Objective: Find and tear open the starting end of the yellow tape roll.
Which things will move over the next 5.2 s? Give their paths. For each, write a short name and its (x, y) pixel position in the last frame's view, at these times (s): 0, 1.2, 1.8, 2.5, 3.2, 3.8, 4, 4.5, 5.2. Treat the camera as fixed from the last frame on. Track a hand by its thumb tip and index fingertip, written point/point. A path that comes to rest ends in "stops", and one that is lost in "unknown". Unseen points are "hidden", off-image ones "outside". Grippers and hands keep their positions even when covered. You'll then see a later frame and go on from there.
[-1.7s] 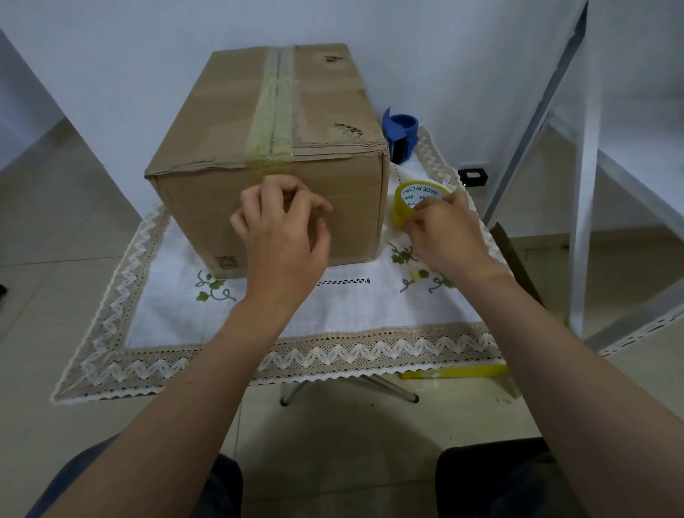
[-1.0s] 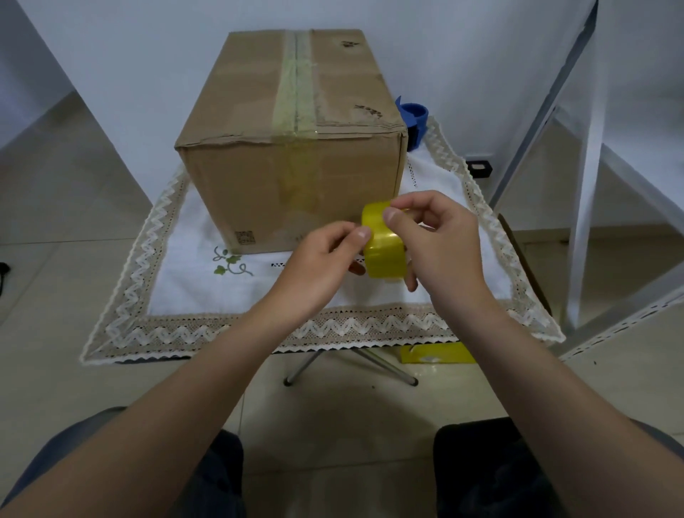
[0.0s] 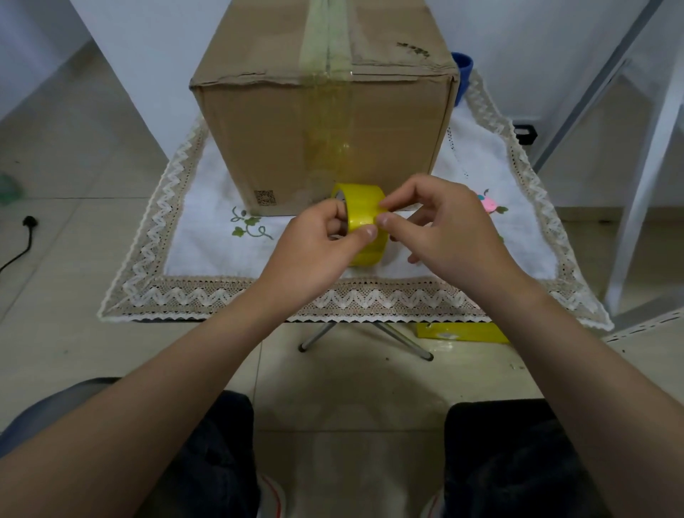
left hand: (371, 225)/(370, 221) (389, 242)/(370, 244) (390, 239)/(368, 240) (392, 239)/(370, 240) (392, 241)/(371, 241) (383, 234)/(366, 239) (391, 239)/(375, 240) (392, 235)/(367, 239) (388, 234)/(364, 239)
right hand: (381, 218)/(384, 213) (394, 224)/(403, 227) (393, 222)/(402, 226) (392, 222)/(403, 225) (390, 223)/(401, 225) (388, 219)/(399, 216) (388, 221)/(399, 223) (387, 220)/(395, 212) (384, 224)/(393, 213)

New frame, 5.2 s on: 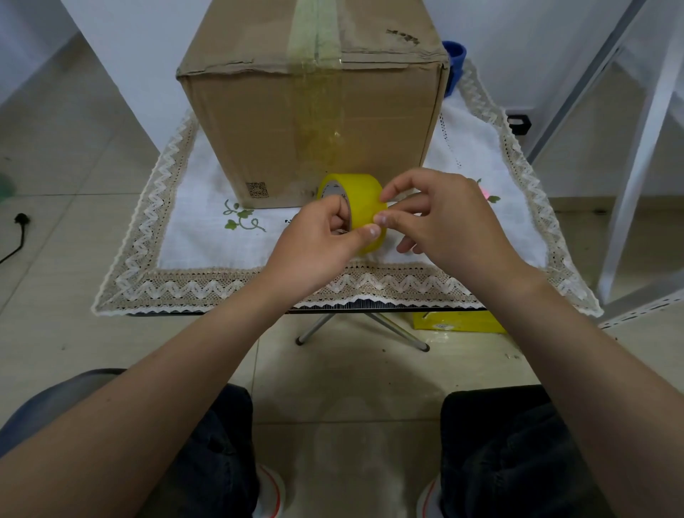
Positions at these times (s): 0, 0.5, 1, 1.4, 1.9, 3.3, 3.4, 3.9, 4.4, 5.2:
left hand: (380, 224)/(357, 230) (374, 223)/(350, 230) (379, 221)/(359, 227) (383, 221)/(363, 227) (369, 212)/(354, 220) (385, 223)/(369, 212) (382, 222)/(365, 210) (382, 220)/(366, 208) (385, 221)/(370, 208) (381, 200)/(369, 211)
right hand: (376, 214)/(385, 203) (387, 200)/(385, 187) (394, 200)/(391, 206) (397, 205)/(402, 211) (383, 200)/(385, 199) (400, 202)/(401, 215) (394, 201)/(396, 211) (387, 213)/(400, 199) (394, 203)/(387, 204) (385, 195)/(379, 199)

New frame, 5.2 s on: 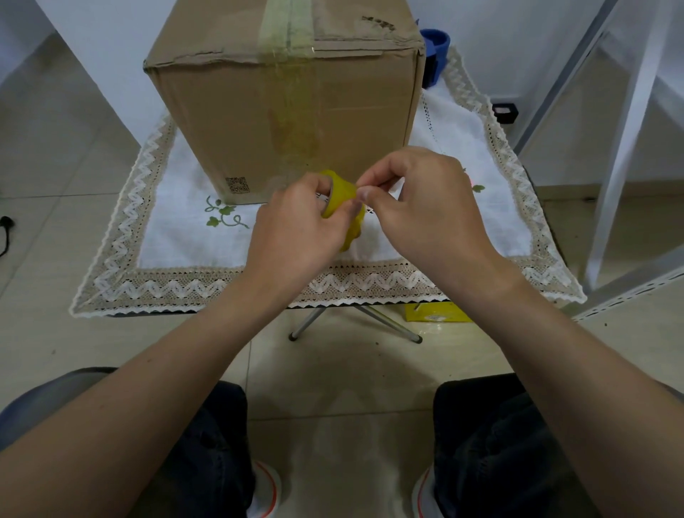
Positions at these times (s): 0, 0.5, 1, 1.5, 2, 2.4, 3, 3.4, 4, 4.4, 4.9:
yellow tape roll: (340, 208) (351, 217) (359, 224) (356, 224) (365, 228) (370, 231) (363, 219) (365, 222) stops
left hand: (361, 192)/(349, 203) (363, 188)/(360, 204) (359, 191)/(374, 224) (354, 182)/(368, 222) (359, 180)/(374, 229) (365, 173)/(370, 239) (364, 176)/(327, 230) (376, 184)/(342, 230) (362, 181)/(338, 157) (332, 161)/(314, 149) (348, 163)/(355, 150)
right hand: (365, 187)/(358, 191) (380, 164)/(378, 165) (383, 160)/(381, 160) (381, 150)/(378, 152) (386, 141)/(383, 144) (389, 136)/(388, 137) (397, 126)/(394, 126) (393, 136)/(391, 136) (382, 140)/(380, 138) (375, 149)/(376, 146) (375, 149)/(376, 144)

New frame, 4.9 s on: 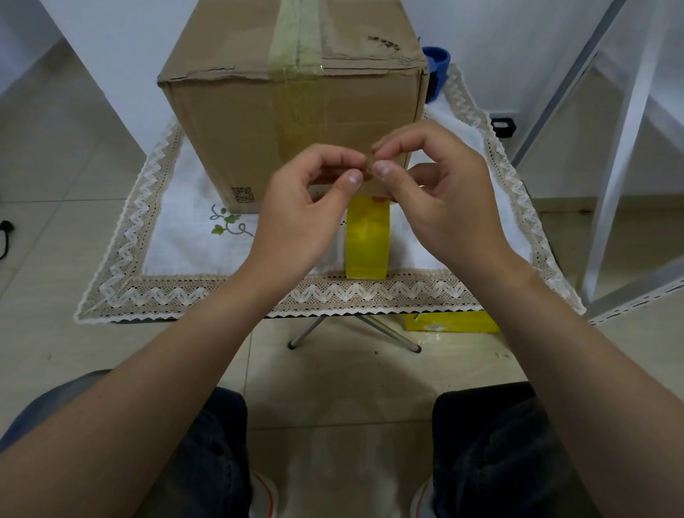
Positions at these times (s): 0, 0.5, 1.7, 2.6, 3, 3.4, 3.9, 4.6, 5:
left hand: (353, 176)/(361, 164) (366, 181)/(361, 169) (361, 169)/(365, 162) (357, 165)/(365, 163) (362, 168)/(371, 163) (365, 173)/(360, 164) (367, 172)/(363, 153) (366, 170)/(366, 166) (360, 164)/(366, 167)
right hand: (380, 163)/(381, 159) (379, 163)/(380, 159) (386, 168)/(384, 152) (383, 168)/(383, 167) (380, 170)/(377, 163) (376, 172)/(375, 166) (376, 173)/(372, 172) (376, 172)/(372, 170) (380, 168)/(378, 168)

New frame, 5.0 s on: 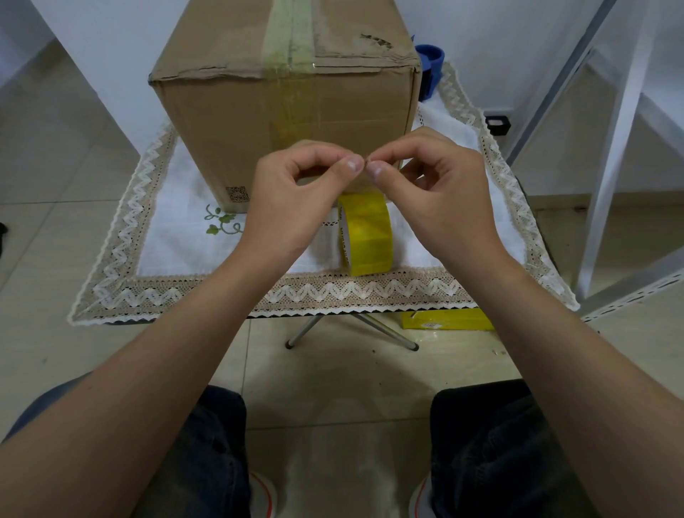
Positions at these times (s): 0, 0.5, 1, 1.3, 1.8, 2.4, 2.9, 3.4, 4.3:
yellow tape roll: (366, 233) (366, 232) (367, 232) (367, 233) (366, 234) (370, 232) (384, 216) (386, 190) (384, 184)
left hand: (353, 162)/(359, 165) (350, 162)/(368, 166) (354, 167)/(368, 168) (359, 171)/(365, 171) (359, 170)/(359, 170) (351, 177)/(349, 220) (382, 217)/(389, 214) (387, 218)/(388, 203) (376, 174)/(372, 204)
right hand: (373, 166)/(371, 167) (374, 166)/(376, 172) (371, 165)/(373, 168) (373, 167)/(373, 170) (371, 167)/(371, 170) (383, 160)/(378, 163) (401, 142)/(397, 147) (399, 143)/(399, 148) (383, 160)/(375, 185)

